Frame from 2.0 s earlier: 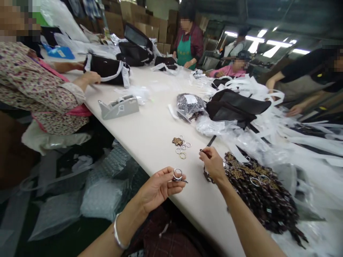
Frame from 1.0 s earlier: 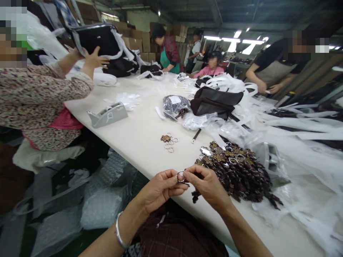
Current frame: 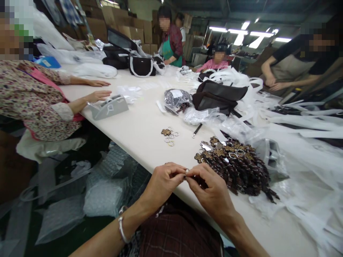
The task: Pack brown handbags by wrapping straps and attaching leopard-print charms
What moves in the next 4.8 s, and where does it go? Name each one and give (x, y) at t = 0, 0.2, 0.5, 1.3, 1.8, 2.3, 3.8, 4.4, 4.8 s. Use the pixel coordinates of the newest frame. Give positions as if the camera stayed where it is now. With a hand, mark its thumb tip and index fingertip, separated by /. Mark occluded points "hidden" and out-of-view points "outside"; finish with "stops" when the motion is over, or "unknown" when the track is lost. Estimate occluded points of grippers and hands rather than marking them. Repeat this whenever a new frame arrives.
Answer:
leopard-print charm with key ring: (185, 173) (185, 173) (182, 173) (212, 164) (199, 154) (202, 154) hidden hidden hidden
dark braided charm strap: (197, 183) (195, 183) (194, 177) (225, 176) (211, 171) (211, 170) hidden hidden hidden
leopard-print flower charm: (166, 132) (166, 132) (166, 132) (166, 132) (167, 132) (165, 135) (189, 165) (191, 166) (192, 170)
silver key ring: hidden hidden hidden hidden hidden hidden hidden (169, 131) (179, 142)
left hand: (185, 175)/(191, 176) (185, 175)/(192, 176) (181, 177)/(187, 181) (179, 161)/(182, 160) (166, 132)/(169, 130) (168, 136)/(166, 138) (171, 130)/(173, 130) (169, 129)/(170, 130) (178, 140)/(176, 144)
right hand: (190, 177)/(188, 179) (189, 177)/(186, 179) (192, 180)/(183, 176) (223, 162)/(220, 163) (203, 151)/(201, 151) (178, 147)/(177, 148) (189, 156)/(187, 156) (191, 157)/(191, 157) (194, 160)/(192, 159)

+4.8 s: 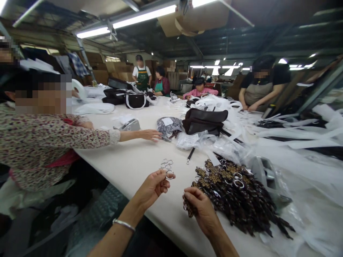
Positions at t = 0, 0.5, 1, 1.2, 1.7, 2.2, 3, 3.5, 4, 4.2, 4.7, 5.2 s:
leopard-print flower charm: (188, 206) (190, 224) (187, 235) (187, 238) (186, 246) (185, 247) (186, 239) (174, 230) (167, 223) (165, 221) (147, 195) (141, 186)
silver key ring: (169, 175) (179, 201) (177, 208) (177, 208) (177, 216) (178, 214) (184, 219) (176, 214) (170, 210) (169, 209) (154, 201) (143, 193)
left hand: (168, 174)/(167, 177) (178, 197)/(179, 204) (173, 202)/(175, 209) (174, 205)/(175, 209) (174, 211)/(173, 213) (178, 219)/(177, 224) (184, 221)/(183, 227) (174, 216)/(174, 222) (168, 213)/(170, 218) (168, 212)/(169, 216) (157, 204)/(156, 208) (143, 192)/(143, 199)
right hand: (187, 193)/(186, 192) (186, 203)/(185, 205) (181, 209)/(183, 212) (182, 211)/(183, 213) (180, 217)/(182, 221) (188, 227)/(190, 227) (193, 225)/(191, 232) (181, 218)/(181, 222) (175, 213)/(175, 217) (175, 210)/(174, 216) (176, 195)/(177, 195) (190, 178)/(187, 179)

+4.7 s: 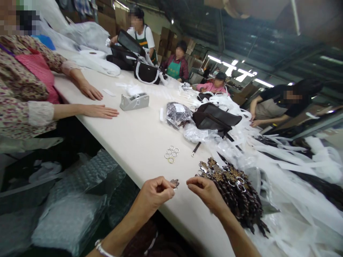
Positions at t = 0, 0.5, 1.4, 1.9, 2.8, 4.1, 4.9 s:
leopard-print flower charm: (174, 183) (161, 174) (165, 172) (164, 172) (162, 168) hidden hidden
silver key ring: (171, 187) (156, 176) (160, 173) (158, 172) (156, 169) hidden hidden
pair of silver key rings: (176, 151) (176, 151) (176, 151) (176, 151) (175, 152) (184, 151) (184, 151)
left hand: (174, 191)/(172, 195) (156, 175)/(155, 181) (160, 172)/(158, 176) (159, 169)/(157, 174) (156, 165)/(152, 172) unknown
right hand: (188, 186)/(187, 185) (197, 171)/(193, 171) (209, 154)/(208, 153) (217, 152)/(216, 150) (175, 155)/(172, 154) (185, 126)/(181, 125) (182, 124)/(180, 125)

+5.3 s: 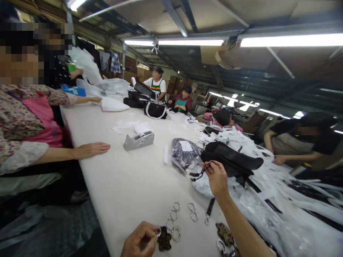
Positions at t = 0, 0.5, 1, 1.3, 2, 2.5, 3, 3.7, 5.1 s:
leopard-print flower charm: (164, 239) outside outside outside outside hidden hidden hidden hidden
silver key ring: (158, 232) outside outside outside hidden hidden hidden hidden hidden
dark braided charm strap: (199, 173) outside hidden outside hidden hidden hidden hidden hidden
bunch of metal key rings: (174, 221) (174, 221) (174, 221) (174, 221) (177, 221) (176, 209) (168, 194) (161, 209) (161, 201)
pair of silver key rings: (193, 212) (193, 212) (193, 212) (193, 212) (193, 212) (189, 208) (194, 213) (182, 208) hidden
left hand: (157, 233)/(154, 243) outside outside outside (181, 236)/(179, 207) (181, 209)/(179, 207) (173, 185)/(171, 194) (160, 194)/(166, 193) (164, 186)/(166, 191)
right hand: (210, 163)/(207, 163) outside outside outside outside/(217, 240) (193, 207)/(188, 209) (196, 222)/(195, 217) (189, 216)/(189, 212) (224, 179)/(234, 181)

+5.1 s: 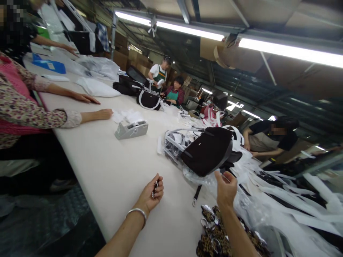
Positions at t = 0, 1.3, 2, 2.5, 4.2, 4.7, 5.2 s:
bunch of metal key rings: (155, 188) (156, 175) (153, 172) (153, 172) (161, 197) (163, 192) hidden
dark brown handbag with white-wrapped handles: (206, 151) hidden (232, 169) stops
clear plastic bag of dark straps: (174, 146) (174, 146) (164, 142) (162, 146) stops
whitish plastic bag of rings: (196, 177) (196, 177) (196, 177) (196, 177) (173, 164) (174, 168) (180, 172)
left hand: (158, 175)/(160, 179) (160, 161)/(158, 171) (157, 158)/(156, 168) (157, 159)/(157, 165) (171, 180)/(171, 186) (173, 180)/(171, 179) unknown

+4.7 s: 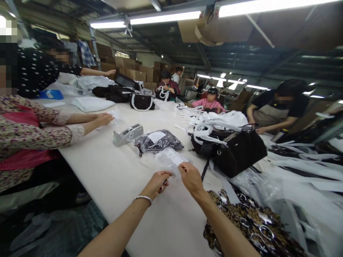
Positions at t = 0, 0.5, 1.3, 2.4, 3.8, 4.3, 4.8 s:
dark brown handbag with white-wrapped handles: (236, 150) (236, 150) (236, 150) (236, 150) (230, 147) outside (247, 196)
whitish plastic bag of rings: (170, 161) (177, 164) (174, 162) (151, 150) (153, 144) stops
right hand: (180, 168)/(178, 170) (184, 166)/(182, 168) (168, 176)/(166, 162) (163, 143)/(161, 143) (237, 142)/(239, 144) outside unknown

